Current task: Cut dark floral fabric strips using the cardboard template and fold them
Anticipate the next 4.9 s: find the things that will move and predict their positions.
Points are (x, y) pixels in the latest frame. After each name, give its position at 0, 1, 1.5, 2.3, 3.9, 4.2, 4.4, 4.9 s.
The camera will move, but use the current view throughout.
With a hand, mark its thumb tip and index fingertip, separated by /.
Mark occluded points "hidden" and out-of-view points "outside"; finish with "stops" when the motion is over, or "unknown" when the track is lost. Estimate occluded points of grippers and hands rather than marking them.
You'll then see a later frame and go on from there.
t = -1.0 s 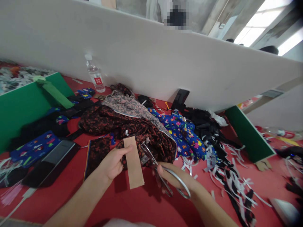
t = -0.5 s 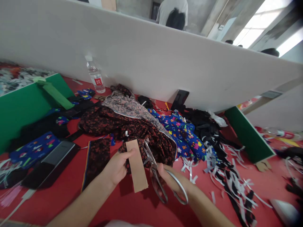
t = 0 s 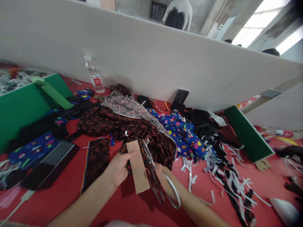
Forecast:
cardboard template strip: (138, 166) (137, 166) (139, 169) (139, 169) (142, 174) (141, 174) (140, 176) (139, 182)
large metal scissors: (152, 166) (152, 166) (152, 166) (152, 166) (154, 167) (154, 163) (159, 160) (168, 156)
left hand: (138, 152)/(139, 147) (139, 153)/(138, 147) (140, 154)/(139, 149) (140, 154)/(140, 149) (143, 159)/(144, 154) (143, 159)/(144, 154) (142, 159)/(143, 155) (142, 164)/(143, 158)
right hand: (157, 163)/(150, 179) (157, 165)/(149, 179) (158, 164)/(149, 179) (157, 164)/(151, 182) (158, 159)/(149, 177) (159, 158)/(153, 179) (165, 157)/(155, 172) (176, 158)/(171, 168)

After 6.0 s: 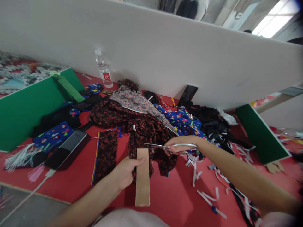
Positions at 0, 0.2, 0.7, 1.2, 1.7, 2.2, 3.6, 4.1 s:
right hand: (171, 148)/(169, 158) (172, 148)/(170, 158) (172, 150)/(171, 158) (170, 151)/(168, 158) (168, 151)/(169, 158) (171, 149)/(169, 158) (167, 151)/(164, 158) (166, 152)/(164, 158)

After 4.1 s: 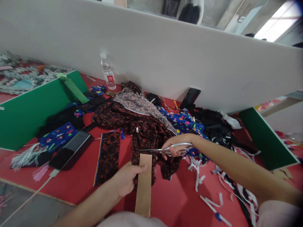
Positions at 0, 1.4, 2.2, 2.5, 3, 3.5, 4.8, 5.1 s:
cardboard template strip: (144, 184) (145, 185) (146, 186) (146, 186) (147, 186) (147, 187) (146, 172) (150, 172)
large metal scissors: (161, 150) (156, 150) (156, 150) (156, 150) (155, 151) (153, 150) (149, 136) (150, 141)
left hand: (150, 167)/(151, 164) (151, 167)/(153, 164) (152, 168)/(155, 164) (154, 168)/(155, 162) (155, 169)/(156, 165) (157, 169)/(159, 163) (153, 161)/(153, 153) (156, 168)/(158, 155)
right hand: (169, 155)/(166, 161) (165, 148)/(162, 162) (164, 146)/(162, 161) (164, 147)/(162, 162) (162, 148)/(165, 157) (159, 149)/(162, 156) (152, 155)/(146, 145) (159, 156)/(149, 148)

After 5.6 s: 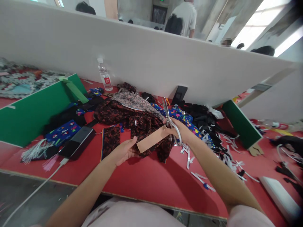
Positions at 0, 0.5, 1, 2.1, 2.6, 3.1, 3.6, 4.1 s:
cardboard template strip: (153, 139) (149, 136) (147, 137) (143, 143) (148, 152) (151, 155) (152, 149) (153, 151)
large metal scissors: (169, 120) (170, 128) (168, 131) (166, 131) (166, 131) (167, 131) (170, 129) (171, 130)
dark floral fabric strip: (151, 146) (148, 143) (146, 144) (149, 143) (151, 159) (146, 153) (149, 149) (149, 150)
left hand: (138, 137)/(144, 143) (135, 134)/(137, 135) (131, 130)/(134, 132) (145, 137)/(146, 127) (153, 146)/(155, 136) (152, 142)/(150, 143) (155, 147)/(154, 141) (154, 152)/(157, 145)
right hand: (165, 131)/(164, 124) (162, 136)/(164, 130) (161, 138)/(162, 132) (159, 132)/(160, 132) (159, 141)/(160, 134) (161, 142)/(161, 135) (163, 138)/(164, 132) (163, 138)/(164, 131)

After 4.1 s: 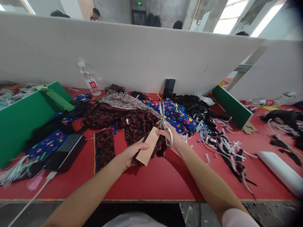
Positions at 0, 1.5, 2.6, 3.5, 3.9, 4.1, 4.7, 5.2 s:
cardboard template strip: (148, 146) (149, 149) (154, 152) (154, 151) (150, 147) (150, 146) (153, 148) (153, 148)
dark floral fabric strip: (144, 146) (157, 154) (159, 154) (148, 152) (155, 149) (156, 147) (160, 147) (159, 148)
left hand: (149, 147)/(153, 140) (147, 136)/(159, 140) (153, 143)/(156, 142) (147, 136)/(158, 142) (147, 137)/(152, 141) (152, 141)/(152, 136) (155, 147)/(155, 139) (155, 149)/(155, 142)

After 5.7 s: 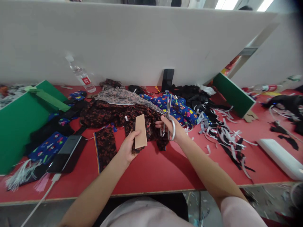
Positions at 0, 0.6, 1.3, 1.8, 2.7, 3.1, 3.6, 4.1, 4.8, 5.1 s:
cardboard template strip: (141, 131) (139, 131) (140, 133) (137, 133) (122, 115) (123, 117) (126, 118) stops
large metal scissors: (168, 116) (153, 127) (153, 130) (155, 131) (150, 136) (150, 139) stops
dark floral fabric strip: (142, 136) (143, 131) (144, 131) (143, 133) (128, 115) (129, 116) (131, 117) stops
left hand: (141, 132)/(143, 130) (141, 132)/(136, 124) (141, 134)/(139, 126) (138, 134)/(136, 124) (124, 116)/(116, 107) (124, 117)/(118, 108) (128, 119)/(119, 109) stops
right hand: (160, 116)/(162, 118) (145, 138)/(149, 130) (144, 140)/(149, 132) (147, 141)/(151, 132) (158, 132)/(145, 144) (155, 136)/(147, 146) (155, 137)/(148, 148) stops

